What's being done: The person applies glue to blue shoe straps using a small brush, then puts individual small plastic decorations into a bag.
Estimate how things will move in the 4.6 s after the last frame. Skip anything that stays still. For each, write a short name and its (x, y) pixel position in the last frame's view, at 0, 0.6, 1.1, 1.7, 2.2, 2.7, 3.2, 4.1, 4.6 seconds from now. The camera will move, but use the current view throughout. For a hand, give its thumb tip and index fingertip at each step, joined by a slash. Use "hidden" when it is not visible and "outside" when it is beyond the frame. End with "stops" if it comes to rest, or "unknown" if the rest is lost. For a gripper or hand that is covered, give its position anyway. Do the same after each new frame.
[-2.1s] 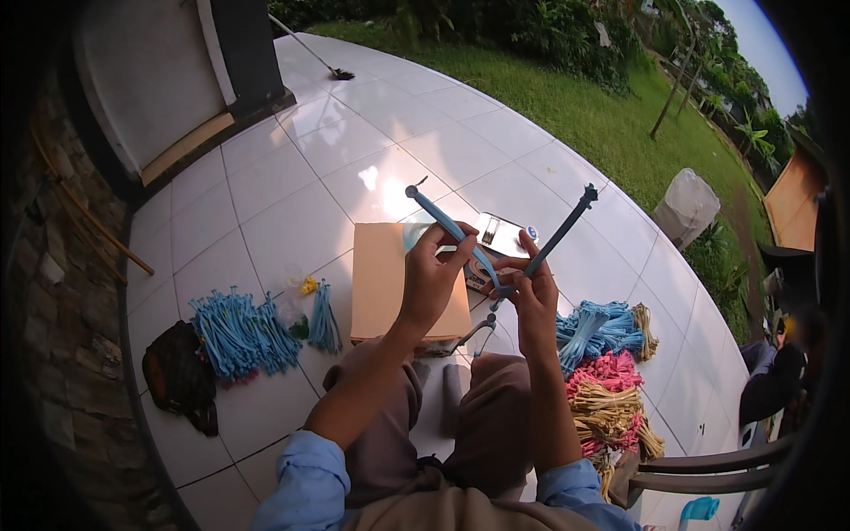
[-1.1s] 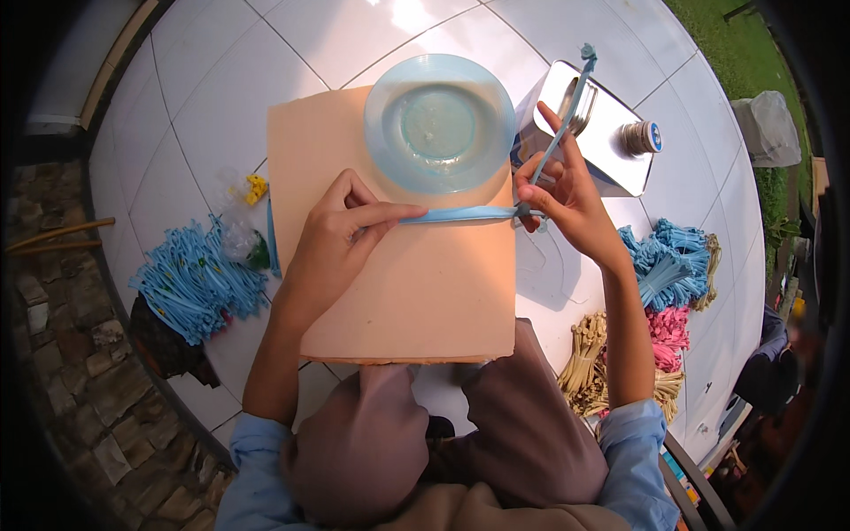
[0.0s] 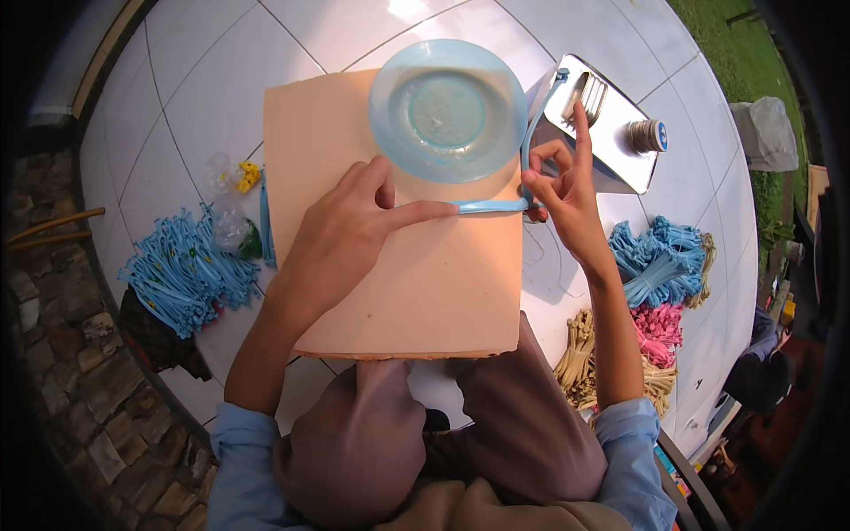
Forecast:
blue shoe strap: (522, 203) (519, 202) (518, 205) (515, 201) (521, 203) (528, 218) (569, 471) (222, 284) hidden
left hand: (405, 229)/(442, 213) (407, 237)/(444, 211) (405, 234)/(451, 211) (406, 230)/(449, 211) (407, 230)/(447, 209) (415, 243)/(442, 223) (254, 313)/(243, 342) (193, 259)/(205, 264) (253, 207)/(238, 189)
right hand: (524, 173)/(576, 107) (533, 172)/(488, 116) (523, 153)/(451, 136) (529, 217)/(511, 199) (522, 224)/(495, 211) (533, 206)/(560, 173) unknown

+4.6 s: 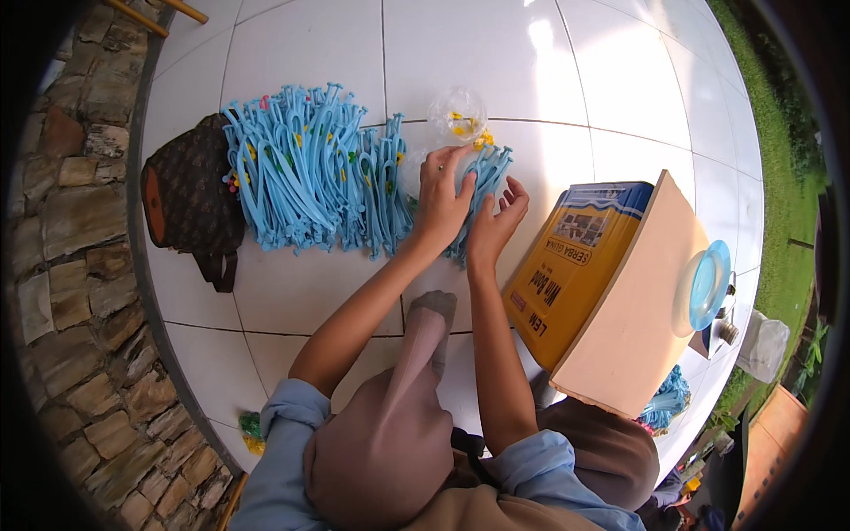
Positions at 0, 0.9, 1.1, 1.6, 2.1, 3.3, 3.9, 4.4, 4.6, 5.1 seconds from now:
clear bag of yellow decorations: (460, 119) (757, 334) (733, 379) (641, 314) (632, 315) (678, 383) (678, 383) (645, 333) (649, 335) (641, 326)
yellow plastic flower: hidden hidden hidden hidden hidden (685, 372) (657, 359) stops
yellow plastic flower: hidden hidden hidden hidden hidden (665, 325) (635, 330) stops
left hand: (472, 175)/(468, 145) (728, 294)/(729, 193) (711, 348)/(727, 302) (631, 291)/(630, 239) (613, 313)/(637, 264) (678, 328)/(678, 326) (680, 338)/(685, 336) (632, 289)/(630, 247) (632, 292)/(637, 253) (628, 314)/(638, 259)
right hand: (491, 193)/(508, 176) (743, 384)/(781, 361) (713, 398)/(776, 381) (655, 321)/(682, 305) (628, 319)/(654, 300) (682, 362)/(709, 357) (687, 348)/(708, 343) (643, 322)/(666, 307) (655, 319)/(679, 309) (651, 337)/(673, 323)

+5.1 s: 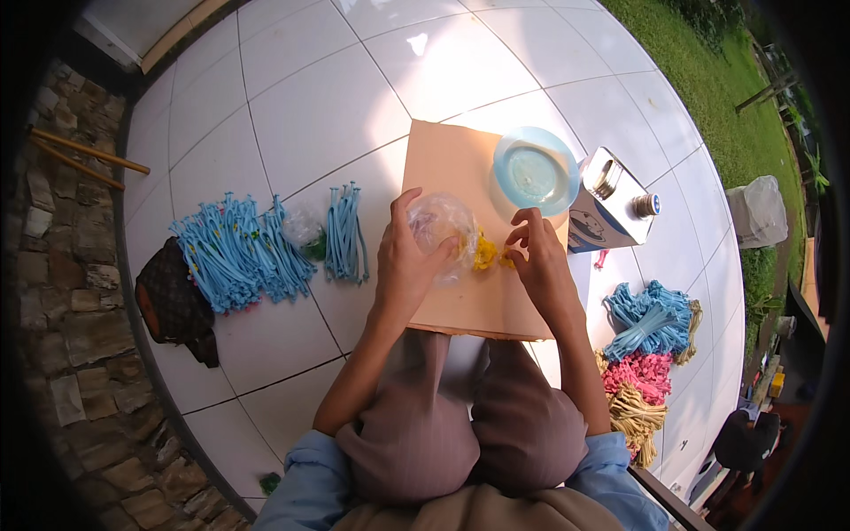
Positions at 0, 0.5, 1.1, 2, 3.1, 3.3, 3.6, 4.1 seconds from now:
clear bag of yellow decorations: (446, 238) (460, 234) (463, 230) (441, 217) (441, 218) (444, 221) (430, 218) (430, 218)
yellow plastic flower: hidden hidden hidden (485, 214) (516, 253) (522, 260) stops
yellow plastic flower: hidden hidden hidden hidden (476, 210) (528, 194) (535, 229) (536, 258)
left hand: (454, 240)/(420, 193) (455, 239)/(441, 194) (455, 238)/(456, 213) (449, 230)/(450, 214) (432, 232)/(423, 227) (424, 226)/(414, 223) (486, 239)/(493, 225) (503, 276)/(512, 262)
right hand: (515, 251)/(520, 225) (482, 243)/(489, 222) (484, 244)/(485, 219) (493, 221)/(529, 192) (491, 208)/(521, 177) (533, 199)/(565, 175) (539, 231)/(565, 209) (548, 260)/(561, 228)

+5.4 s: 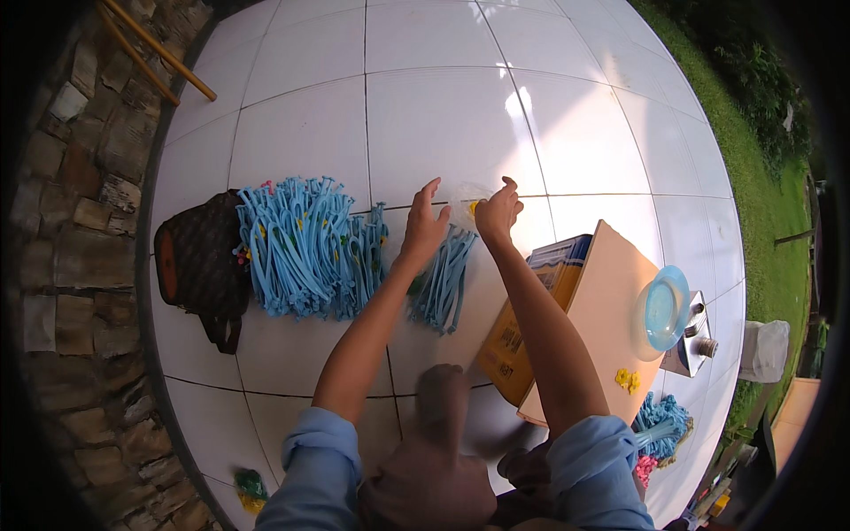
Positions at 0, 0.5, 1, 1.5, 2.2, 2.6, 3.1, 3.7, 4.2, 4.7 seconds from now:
clear bag of green decorations: hidden (399, 256) (592, 333) (638, 362) (597, 341) (605, 338) (608, 315) stops
green plastic flower: hidden hidden hidden hidden hidden (619, 340) (640, 364) (618, 363) (622, 364) (625, 386)
green plastic flower: hidden hidden hidden hidden hidden (629, 347) (650, 371) (658, 363) (641, 375) (649, 379)
left hand: (448, 209)/(439, 181) (394, 257)/(385, 231) (533, 296)/(564, 281) (595, 323)/(616, 294) (568, 328)/(573, 289) (581, 316)/(576, 284) (636, 371)/(636, 355) (613, 364)/(618, 350) (614, 366)/(618, 351) (620, 385)/(623, 366)
right hand: (483, 204)/(504, 182) (417, 247)/(421, 207) (610, 321)/(656, 264) (639, 340)/(666, 311) (595, 345)/(638, 296) (616, 345)/(661, 314) (629, 374)/(681, 354) (650, 367)/(674, 340) (625, 379)/(652, 353) (632, 395)/(656, 367)

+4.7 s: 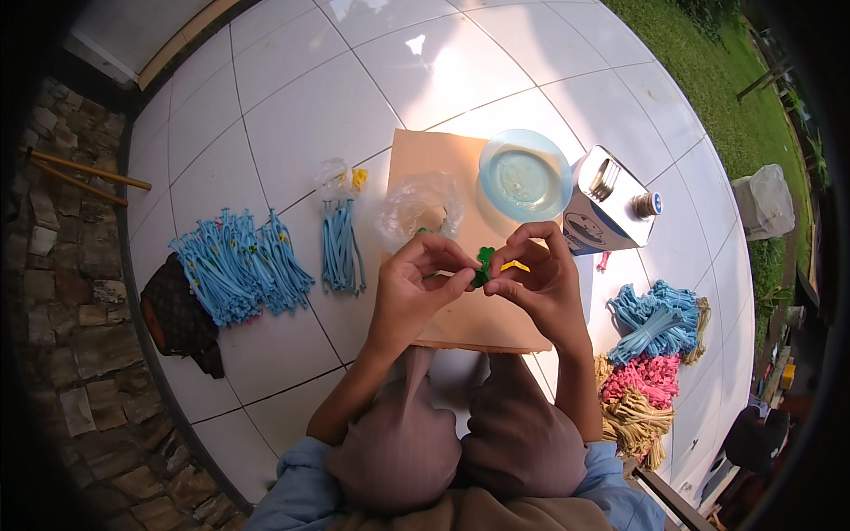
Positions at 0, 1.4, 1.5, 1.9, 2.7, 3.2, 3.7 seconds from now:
clear bag of green decorations: (420, 211) (422, 248) (421, 247) (420, 245) (427, 240) (437, 218) (424, 233)
green plastic flower: hidden hidden hidden hidden (445, 224) (508, 233) hidden
left hand: (470, 277)/(461, 254) (419, 262)/(419, 218) (420, 262)/(419, 219) (422, 261)/(420, 222) (423, 248)/(413, 212) (454, 243)/(458, 222) (411, 245)/(383, 202)
right hand: (486, 284)/(509, 242) (447, 246)/(436, 213) (447, 244)/(435, 211) (443, 235)/(433, 204) (457, 221)/(473, 188) (513, 241)/(520, 213) (468, 224)/(487, 183)

